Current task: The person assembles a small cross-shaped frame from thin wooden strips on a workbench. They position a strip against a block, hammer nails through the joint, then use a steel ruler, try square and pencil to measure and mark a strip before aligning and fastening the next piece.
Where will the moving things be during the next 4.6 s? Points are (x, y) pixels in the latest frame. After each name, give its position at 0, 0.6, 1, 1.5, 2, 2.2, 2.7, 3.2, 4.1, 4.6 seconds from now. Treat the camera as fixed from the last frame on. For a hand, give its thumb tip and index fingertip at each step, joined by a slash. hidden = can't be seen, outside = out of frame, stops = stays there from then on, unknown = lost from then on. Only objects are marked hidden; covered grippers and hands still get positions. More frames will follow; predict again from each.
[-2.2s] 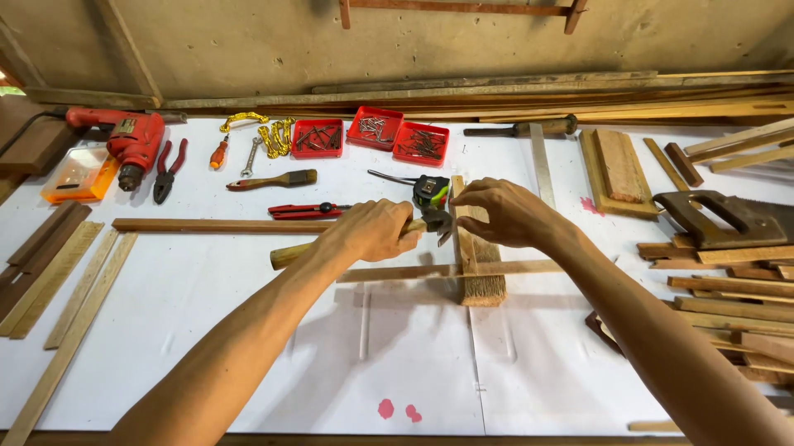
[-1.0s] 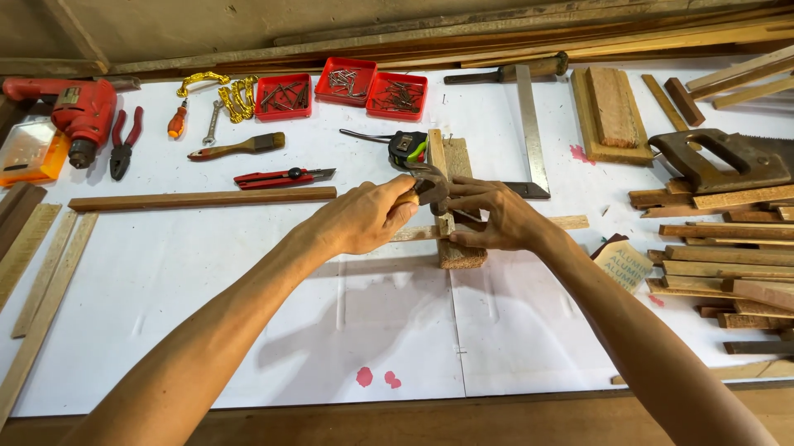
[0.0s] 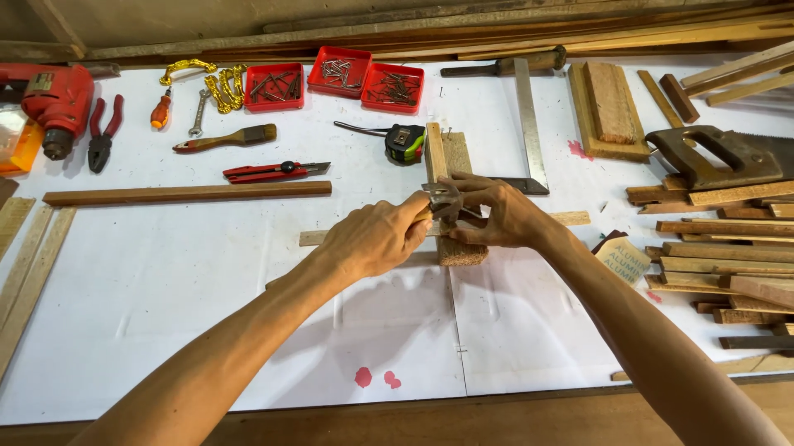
claw hammer with wooden handle: (366, 238) (329, 198) (332, 208) (332, 208) (332, 208) (332, 208) (332, 208) (332, 208) (333, 206) (316, 183)
thin pale wooden slat: (444, 228) (445, 228) (441, 229) (437, 226) (437, 226) (439, 228) (434, 228) (432, 226) (433, 216) (433, 216)
left hand: (426, 223)/(419, 211) (382, 205)/(378, 198) (431, 240)/(436, 202) (428, 231)/(442, 209) (422, 230)/(439, 210) (428, 220)/(442, 203) (422, 229)/(439, 204) (414, 217)/(433, 189) (395, 202)/(393, 186) (347, 191)/(353, 183)
right hand: (457, 234)/(440, 207) (452, 239)/(441, 201) (454, 235)/(440, 203) (468, 230)/(452, 225) (454, 245)/(451, 224) (456, 252)/(440, 195) (457, 252)/(431, 190) (449, 238)/(443, 196) (413, 196)/(422, 172) (388, 201)/(388, 187)

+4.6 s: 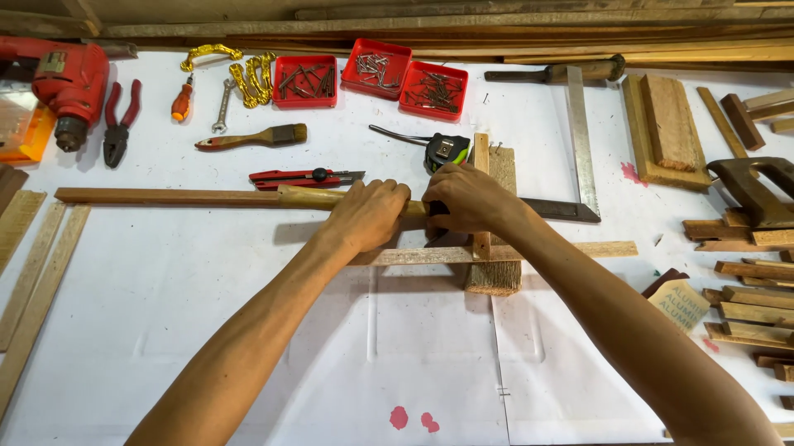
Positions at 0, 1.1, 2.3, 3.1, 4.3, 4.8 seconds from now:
claw hammer with wooden handle: (362, 203) (466, 163) (514, 183) (330, 118) (348, 183) (348, 183)
thin pale wooden slat: (486, 253) (486, 253) (479, 252) (476, 239) stops
left hand: (392, 212)/(398, 203) (491, 154)/(483, 155) (526, 201)/(508, 189) (353, 99)/(358, 123) (359, 156)/(323, 122) (488, 237)/(460, 232)
right hand: (433, 225)/(434, 209) (507, 225)/(490, 210) (496, 276)/(493, 254) (412, 191)/(420, 172) (442, 208)/(442, 193) (501, 250)/(506, 239)

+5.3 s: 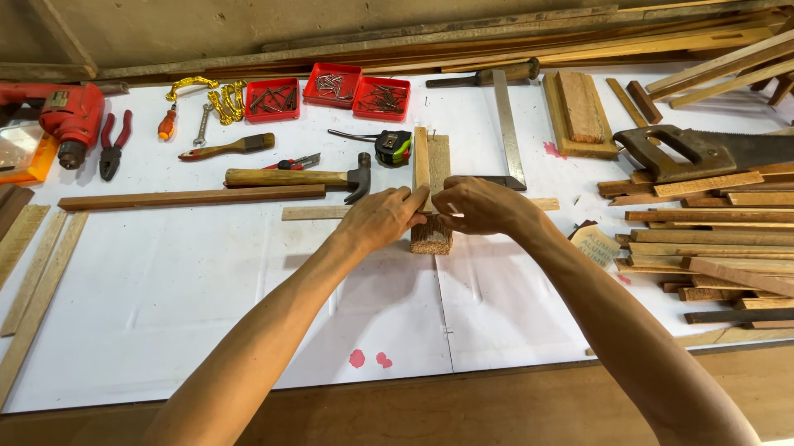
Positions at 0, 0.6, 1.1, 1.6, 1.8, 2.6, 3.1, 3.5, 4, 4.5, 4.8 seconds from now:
short pale wooden strip: (422, 171) (420, 164) (420, 165) (411, 153) (407, 137) (373, 157) (404, 150) (412, 166) (402, 161) (405, 126) (399, 139)
thin pale wooden slat: (422, 209) (425, 188) (423, 195) (424, 215) (422, 212) (418, 215) (423, 213) (416, 201) (409, 182) (435, 189) (440, 183)
left hand: (425, 222)/(422, 191) (411, 197)/(411, 179) (409, 202)/(410, 195) (417, 205)/(416, 218) (416, 209)/(411, 215) (407, 208)/(412, 211) (419, 203)/(415, 176) (409, 217)/(412, 192) (391, 197)/(397, 178) (424, 202)/(430, 183) (429, 204)/(431, 183)
right hand: (440, 217)/(453, 217) (431, 192)/(421, 171) (425, 197)/(425, 187) (428, 219)/(423, 203) (430, 228)/(435, 197) (423, 223)/(421, 208) (431, 219)/(430, 193) (430, 212)/(418, 188) (411, 186)/(403, 172) (447, 192)/(447, 166) (449, 187)/(454, 192)

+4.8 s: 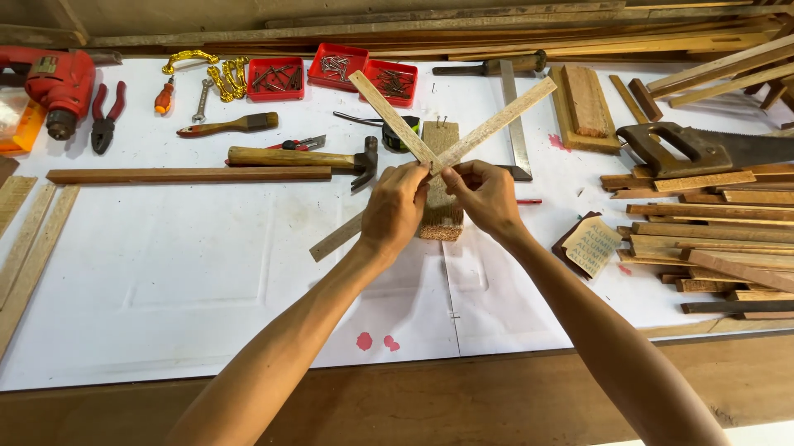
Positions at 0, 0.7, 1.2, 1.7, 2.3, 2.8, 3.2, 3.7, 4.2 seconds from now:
short pale wooden strip: (395, 121) (398, 170) (396, 177) (399, 175) (398, 176) (399, 178) (401, 177) (410, 178) (411, 194)
thin pale wooden slat: (435, 167) (458, 198) (457, 196) (458, 198) (459, 195) (459, 198) (463, 196) (479, 187) (470, 179)
right hand: (445, 172)/(449, 177) (466, 173)/(459, 186) (455, 178)/(445, 175) (460, 180)/(461, 158) (455, 174)/(452, 177) (455, 177)/(452, 180) (466, 176)/(460, 176) (477, 173)/(470, 177) (472, 188)/(458, 173)

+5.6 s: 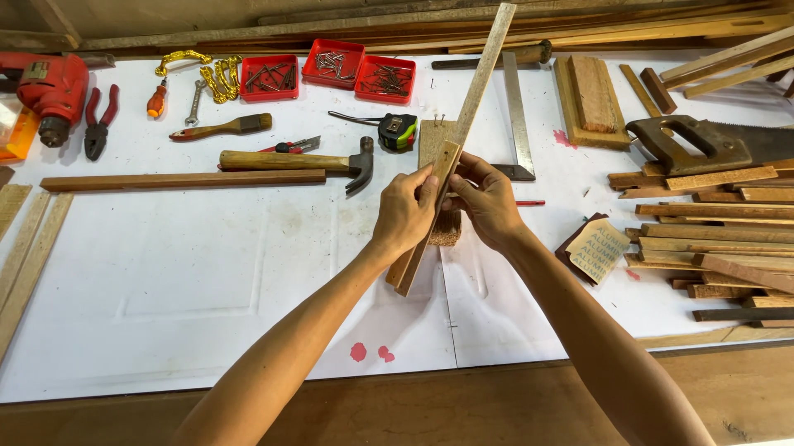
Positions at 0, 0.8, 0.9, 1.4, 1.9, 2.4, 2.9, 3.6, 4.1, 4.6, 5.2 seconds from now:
short pale wooden strip: (423, 214) (386, 196) (375, 182) (404, 188) (435, 191) stops
thin pale wooden slat: (454, 151) (446, 174) (448, 181) (479, 182) (499, 207) (499, 214) (517, 239) stops
long light wooden strip: (22, 294) (22, 294) (22, 294) (22, 294) (22, 294) (22, 294) (22, 294) (22, 294) outside outside outside
left hand: (437, 177)/(435, 164) (411, 195)/(419, 161) (407, 192)/(422, 163) (438, 196)/(457, 167) (469, 199)/(477, 185) (464, 200)/(463, 200) (389, 222)/(396, 185) (14, 342)/outside outside outside (34, 292)/outside
right hand: (454, 175)/(448, 154) (455, 176)/(443, 172) (458, 182)/(442, 175) (478, 170)/(471, 178) (500, 192)/(491, 197) (499, 194)/(488, 194) (441, 194)/(441, 174) (66, 283)/(39, 261) outside outside (77, 221)/(8, 223)

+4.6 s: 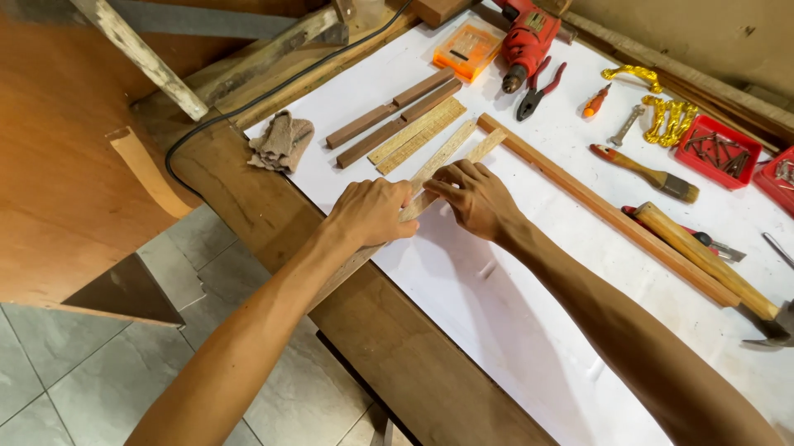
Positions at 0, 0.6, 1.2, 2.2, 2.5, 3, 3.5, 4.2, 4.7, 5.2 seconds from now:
long light wooden strip: (399, 225) (634, 297) outside outside outside outside (614, 297) (594, 292) stops
left hand: (412, 226)/(398, 205) (572, 279)/(561, 240) outside outside outside outside (615, 310)/(641, 310) outside outside outside
right hand: (451, 202)/(426, 184) (647, 253)/(624, 226) outside outside outside outside (727, 391)/(731, 392) outside outside outside

